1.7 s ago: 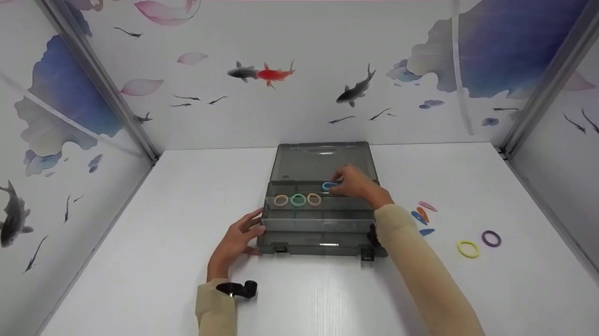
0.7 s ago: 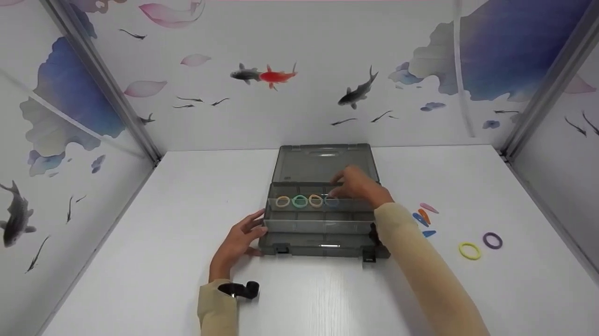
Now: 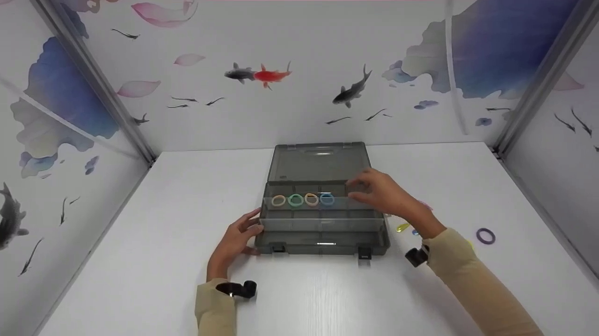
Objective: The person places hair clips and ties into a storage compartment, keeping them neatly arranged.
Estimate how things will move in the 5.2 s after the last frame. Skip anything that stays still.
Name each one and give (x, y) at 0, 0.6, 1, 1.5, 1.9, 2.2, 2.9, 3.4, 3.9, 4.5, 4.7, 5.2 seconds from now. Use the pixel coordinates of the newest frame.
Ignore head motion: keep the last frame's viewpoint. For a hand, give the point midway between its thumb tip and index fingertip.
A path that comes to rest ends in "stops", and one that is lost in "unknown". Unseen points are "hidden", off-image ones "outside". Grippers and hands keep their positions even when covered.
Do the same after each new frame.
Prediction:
purple hair tie: (486, 236) (486, 236) (486, 236) (486, 236) (486, 236) (486, 236) (485, 234) (483, 229) (473, 217) (451, 213) (438, 212) (403, 197)
right hand: (352, 193) (404, 203) (440, 201) (476, 210) (486, 228) (486, 234) (485, 237) (482, 232) (470, 220) (449, 218) (438, 215) (406, 201)

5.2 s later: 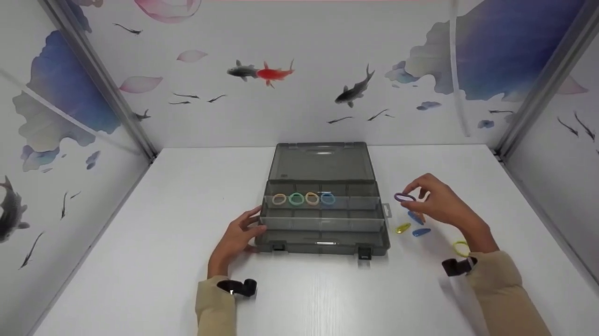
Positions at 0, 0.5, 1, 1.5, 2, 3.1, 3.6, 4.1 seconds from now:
purple hair tie: (404, 198) (371, 184) (354, 183) (350, 186) (346, 186) (342, 198) stops
right hand: (407, 202) (374, 188) (356, 187) (352, 190) (348, 189) (342, 186) (363, 195) (403, 213)

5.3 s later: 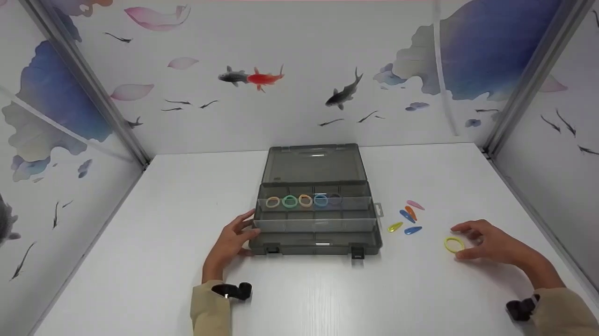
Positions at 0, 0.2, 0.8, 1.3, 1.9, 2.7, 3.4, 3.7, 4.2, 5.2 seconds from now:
yellow hair tie: (455, 245) (454, 245) (456, 246) (454, 246) (429, 215) (372, 184) (354, 186) (352, 188) (350, 197) (351, 198)
right hand: (455, 244) (453, 246) (454, 248) (453, 249) (428, 218) (374, 187) (357, 189) (355, 191) (353, 190) (390, 188)

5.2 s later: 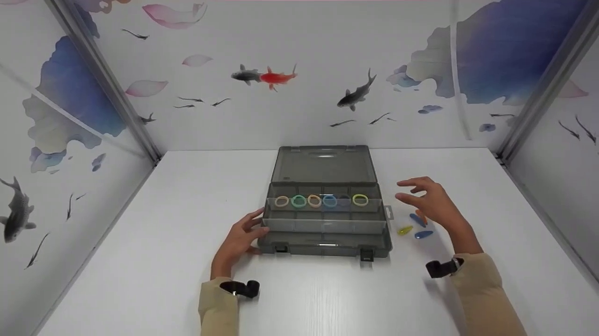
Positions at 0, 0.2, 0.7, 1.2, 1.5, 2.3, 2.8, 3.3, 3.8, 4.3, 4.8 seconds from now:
pink hair clip: (425, 208) (425, 208) (425, 208) (425, 208) (425, 207) (424, 206) (421, 199) (405, 169) (369, 157) (330, 161) (297, 183)
right hand: (401, 191) (413, 190) (427, 198) (428, 205) (428, 208) (427, 206) (425, 198) (408, 172) (373, 159) (335, 165) (303, 186)

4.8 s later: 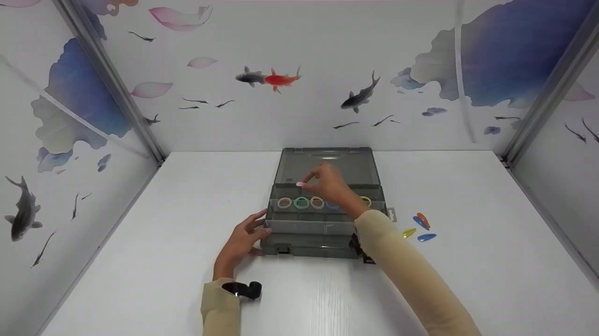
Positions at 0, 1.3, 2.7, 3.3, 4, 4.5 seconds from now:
pink hair clip: (300, 185) (275, 215) (281, 222) stops
right hand: (306, 187) (279, 215) (316, 204) (374, 190) (419, 194) (428, 206)

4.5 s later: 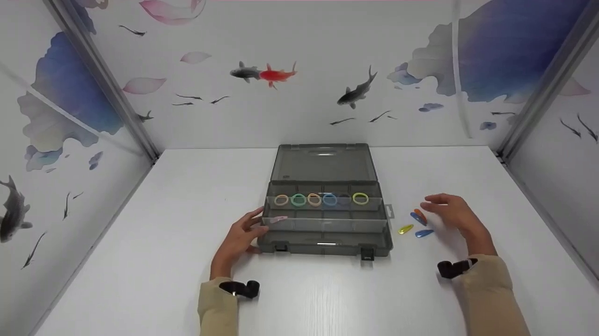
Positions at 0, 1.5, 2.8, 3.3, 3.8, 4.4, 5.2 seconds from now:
orange hair clip: (420, 215) (421, 213) (420, 212) (415, 199) (399, 188) (367, 194) (315, 198)
right hand: (425, 202) (425, 211) (427, 215) (420, 202) (405, 193) (375, 199) (321, 201)

